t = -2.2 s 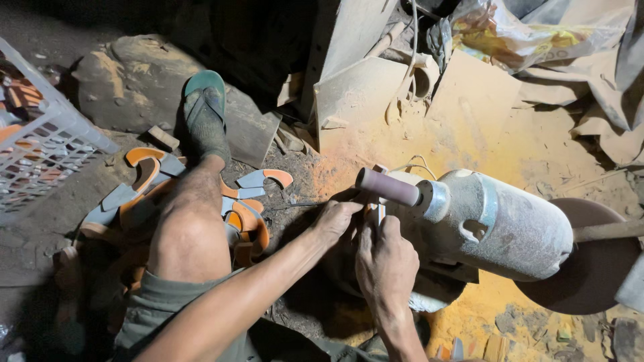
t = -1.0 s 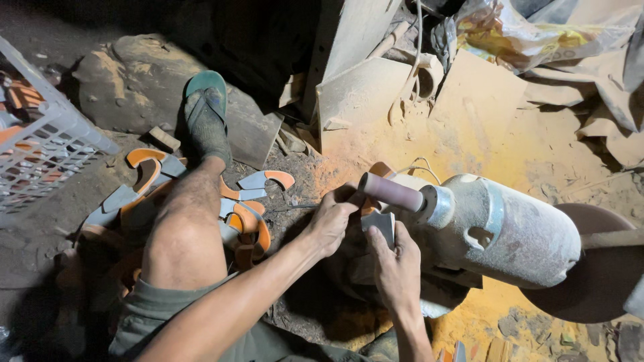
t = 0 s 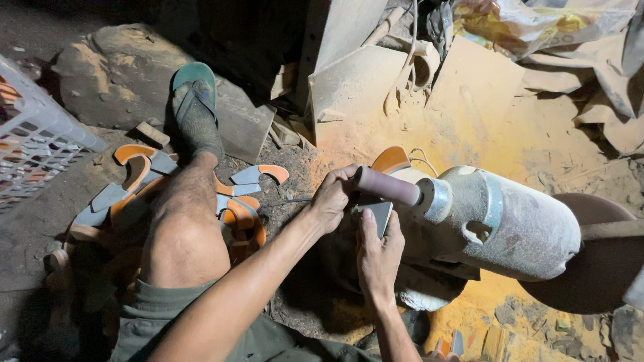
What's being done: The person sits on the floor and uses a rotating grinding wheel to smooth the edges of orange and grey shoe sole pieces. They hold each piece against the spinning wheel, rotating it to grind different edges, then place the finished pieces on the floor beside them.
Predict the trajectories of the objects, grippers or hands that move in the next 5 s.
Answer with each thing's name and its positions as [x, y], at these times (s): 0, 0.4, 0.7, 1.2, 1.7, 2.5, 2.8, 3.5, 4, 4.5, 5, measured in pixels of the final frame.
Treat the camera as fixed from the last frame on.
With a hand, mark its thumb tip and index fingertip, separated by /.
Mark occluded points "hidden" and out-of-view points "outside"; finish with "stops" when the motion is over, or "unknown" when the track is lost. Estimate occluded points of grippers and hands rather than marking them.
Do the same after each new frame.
curved orange and grey sole piece: [374, 199] [375, 202] [370, 212] [355, 233] [362, 214] [370, 197] [366, 207] [367, 200] [366, 198] [365, 215] [368, 235]
left hand: [367, 175]/[375, 175] [363, 182]/[371, 178] [353, 205]/[361, 196] [339, 205]/[342, 215] [362, 159]/[371, 169] [370, 137]/[382, 135] [370, 152]/[379, 156] [358, 145]/[368, 147] [360, 140]/[371, 145] [365, 159]/[373, 169] [364, 188]/[381, 199]
right hand: [369, 212]/[367, 212] [373, 217]/[370, 214] [376, 234]/[371, 228] [362, 257]/[361, 256] [371, 226]/[351, 229] [378, 208]/[370, 206] [373, 219]/[362, 223] [378, 211]/[369, 215] [380, 207]/[369, 206] [366, 225]/[356, 215] [360, 250]/[350, 240]

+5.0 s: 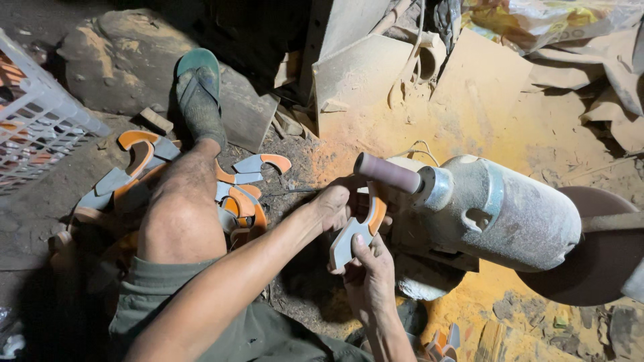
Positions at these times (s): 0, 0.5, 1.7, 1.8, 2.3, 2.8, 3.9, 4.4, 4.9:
curved orange and grey sole piece: [368, 223] [369, 191] [368, 214] [362, 218] [356, 215] [356, 221] [389, 161] stops
left hand: [366, 178]/[382, 190] [368, 133]/[380, 146] [367, 166]/[375, 180] [362, 178]/[371, 185] [358, 184]/[368, 183] [361, 195]/[375, 193] [369, 172]/[381, 165] [372, 167]/[381, 160] [360, 180]/[375, 170]
right hand: [360, 235]/[350, 227] [381, 199]/[374, 206] [371, 224]/[355, 209] [366, 228]/[345, 217] [365, 207]/[344, 217] [370, 210]/[347, 224] [349, 194]/[348, 201] [350, 190]/[346, 197] [351, 197]/[348, 202]

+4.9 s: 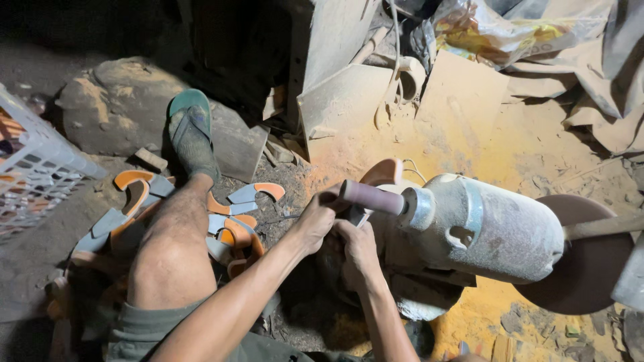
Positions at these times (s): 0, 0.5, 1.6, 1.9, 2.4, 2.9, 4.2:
curved orange and grey sole piece: [370, 183] [355, 187] [353, 211] [345, 227] [358, 227] [362, 211] [359, 228]
left hand: [345, 203]/[359, 192] [348, 212]/[358, 206] [338, 224]/[347, 209] [324, 230]/[336, 215] [353, 216]/[364, 195] [353, 187]/[365, 179] [351, 215]/[363, 211]
right hand: [337, 221]/[335, 226] [357, 230]/[364, 235] [328, 243]/[327, 245] [377, 236]/[353, 242] [335, 243]/[340, 251] [342, 220]/[344, 231] [336, 243]/[338, 259]

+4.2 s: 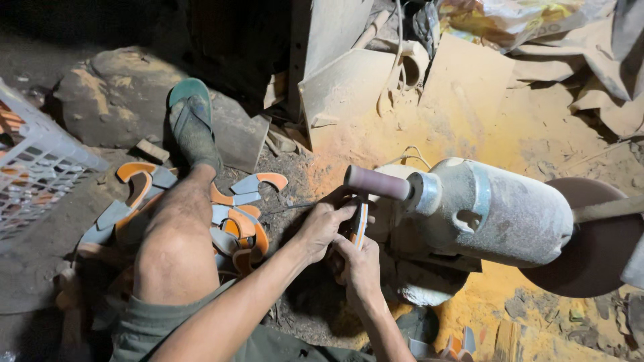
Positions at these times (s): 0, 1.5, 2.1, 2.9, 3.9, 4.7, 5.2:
curved orange and grey sole piece: [360, 221] [360, 234] [352, 208] [358, 218] [363, 234] [358, 232] [361, 220]
left hand: [352, 209]/[364, 204] [356, 216]/[365, 214] [354, 177]/[357, 168] [350, 205]/[361, 205] [360, 213]/[368, 209] [354, 185]/[369, 184] [357, 170]/[366, 174]
right hand: [338, 237]/[339, 253] [334, 257]/[336, 272] [344, 208]/[348, 218] [345, 234]/[346, 240] [341, 253]/[345, 262] [362, 209]/[355, 219] [370, 193]/[357, 199]

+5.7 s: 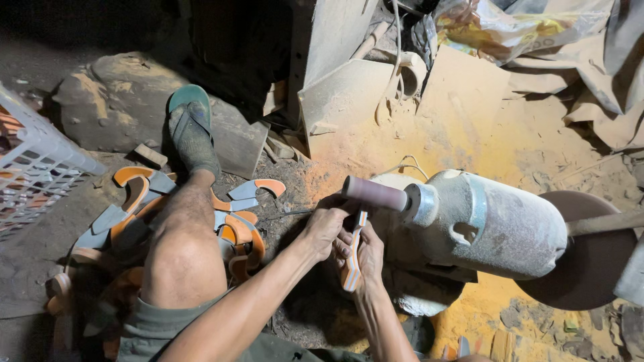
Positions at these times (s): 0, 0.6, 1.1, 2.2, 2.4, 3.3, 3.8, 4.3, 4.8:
curved orange and grey sole piece: [354, 249] [356, 255] [358, 249] [362, 257] [354, 256] [357, 233] [346, 259] hidden hidden
left hand: [352, 209]/[360, 218] [363, 211]/[376, 220] [352, 210]/[360, 220] [355, 223]/[370, 223] [358, 220]/[365, 221] [352, 192]/[363, 181] [345, 221]/[355, 215] [272, 279]/[274, 278] [271, 317]/[271, 305]
right hand: [367, 218]/[354, 235] [371, 231]/[352, 244] [374, 217]/[360, 226] [375, 238]/[363, 244] [364, 243]/[348, 251] [359, 208]/[346, 221] [353, 247]/[339, 243] [400, 360]/[401, 347] [363, 353]/[366, 326]

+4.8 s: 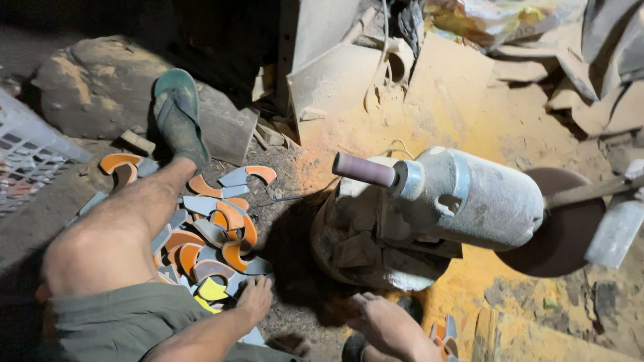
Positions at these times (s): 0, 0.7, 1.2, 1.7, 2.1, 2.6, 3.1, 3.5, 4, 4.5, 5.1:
curved orange and grey sole piece: hidden [263, 253] [319, 246] [340, 217] [341, 211] [344, 208] [347, 203] [352, 187] [356, 161] [348, 203] [348, 216]
left hand: [264, 302]/[263, 290] [287, 232]/[283, 228] [304, 240]/[310, 239] [344, 196]/[355, 197] [343, 188]/[356, 185] [345, 186]/[357, 186] [345, 173]/[353, 172] [345, 152]/[350, 154] [347, 142]/[352, 142] [348, 167]/[355, 168] [344, 191]/[354, 191]
right hand: [352, 327]/[355, 303] [319, 277]/[327, 266] [305, 261]/[306, 236] [318, 234]/[324, 227] [329, 239]/[329, 225] [330, 238]/[330, 226] [333, 224]/[335, 206] [338, 204]/[339, 217] [345, 192]/[342, 199] [333, 219]/[336, 202] [330, 245]/[336, 220]

